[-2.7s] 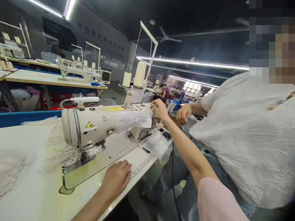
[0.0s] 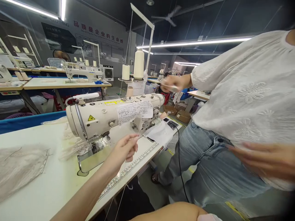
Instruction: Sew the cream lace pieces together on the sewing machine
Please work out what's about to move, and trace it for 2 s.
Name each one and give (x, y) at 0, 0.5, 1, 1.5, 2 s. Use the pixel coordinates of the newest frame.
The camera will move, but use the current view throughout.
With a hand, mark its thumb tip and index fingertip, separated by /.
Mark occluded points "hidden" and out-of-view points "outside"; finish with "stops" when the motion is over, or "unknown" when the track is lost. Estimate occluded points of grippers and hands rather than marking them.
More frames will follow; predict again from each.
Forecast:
green thread snips: hidden (155, 160) (148, 138) (146, 133) (142, 145)
left hand: (139, 135)/(139, 135) (140, 129)/(141, 133) (140, 134)/(141, 140) (141, 132)/(140, 141) (141, 138)/(142, 144)

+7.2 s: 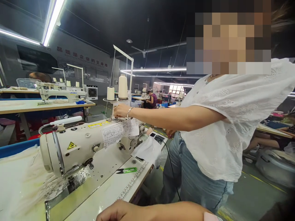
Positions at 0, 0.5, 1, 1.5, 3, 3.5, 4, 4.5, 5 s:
white thread strand: hidden hidden outside (103, 219) hidden hidden hidden hidden hidden

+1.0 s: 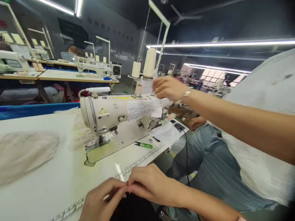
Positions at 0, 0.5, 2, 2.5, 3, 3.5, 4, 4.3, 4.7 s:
cream lace piece: hidden hidden hidden hidden (20, 147) (71, 158) (87, 174) (92, 167) (99, 163)
white thread strand: (127, 184) (126, 173) hidden hidden hidden hidden hidden hidden hidden
left hand: (127, 182)/(125, 190) (124, 166)/(126, 164) (109, 186)/(114, 169) (43, 151)/(48, 147) outside (85, 158)/(85, 165) (83, 153)/(81, 156) (94, 147)/(92, 148) (95, 143)/(96, 141)
right hand: (128, 191)/(129, 188) (128, 184)/(128, 189) unknown

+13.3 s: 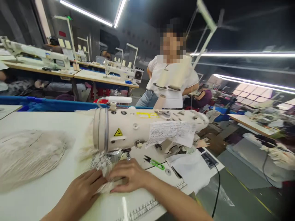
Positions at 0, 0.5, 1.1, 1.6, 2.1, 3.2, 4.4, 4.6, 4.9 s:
cream lace piece: (105, 172) (103, 170) (102, 166) (103, 165) (103, 165) (100, 163) (101, 160) stops
left hand: (100, 181)/(106, 181) (103, 181)/(104, 180) (101, 180)/(110, 169) (101, 179)/(110, 168) (103, 175)/(112, 165) (94, 173)/(102, 167) (104, 172)/(110, 160) (104, 171)/(110, 158) (100, 172)/(109, 163)
right hand: (110, 191)/(109, 178) (113, 176)/(110, 174) (114, 172)/(110, 173) (114, 173)/(111, 172) (117, 167)/(112, 168) (109, 170)/(104, 171) (116, 161)/(111, 163) stops

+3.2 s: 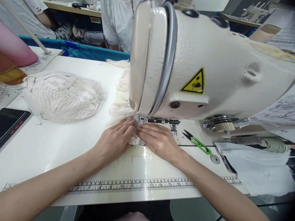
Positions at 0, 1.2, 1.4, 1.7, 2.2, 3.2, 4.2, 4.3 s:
left hand: (127, 134)/(134, 130) (136, 136)/(143, 125) (136, 135)/(143, 124) (133, 135)/(142, 128) (130, 136)/(140, 127) (136, 137)/(142, 125) (133, 136)/(142, 128) (132, 135)/(140, 128)
right hand: (142, 136)/(137, 136) (150, 128)/(144, 129) (149, 127)/(144, 127) (149, 129)/(143, 127) (143, 136)/(137, 138) (147, 133)/(142, 133) (149, 130)/(143, 130) (148, 131)/(142, 131)

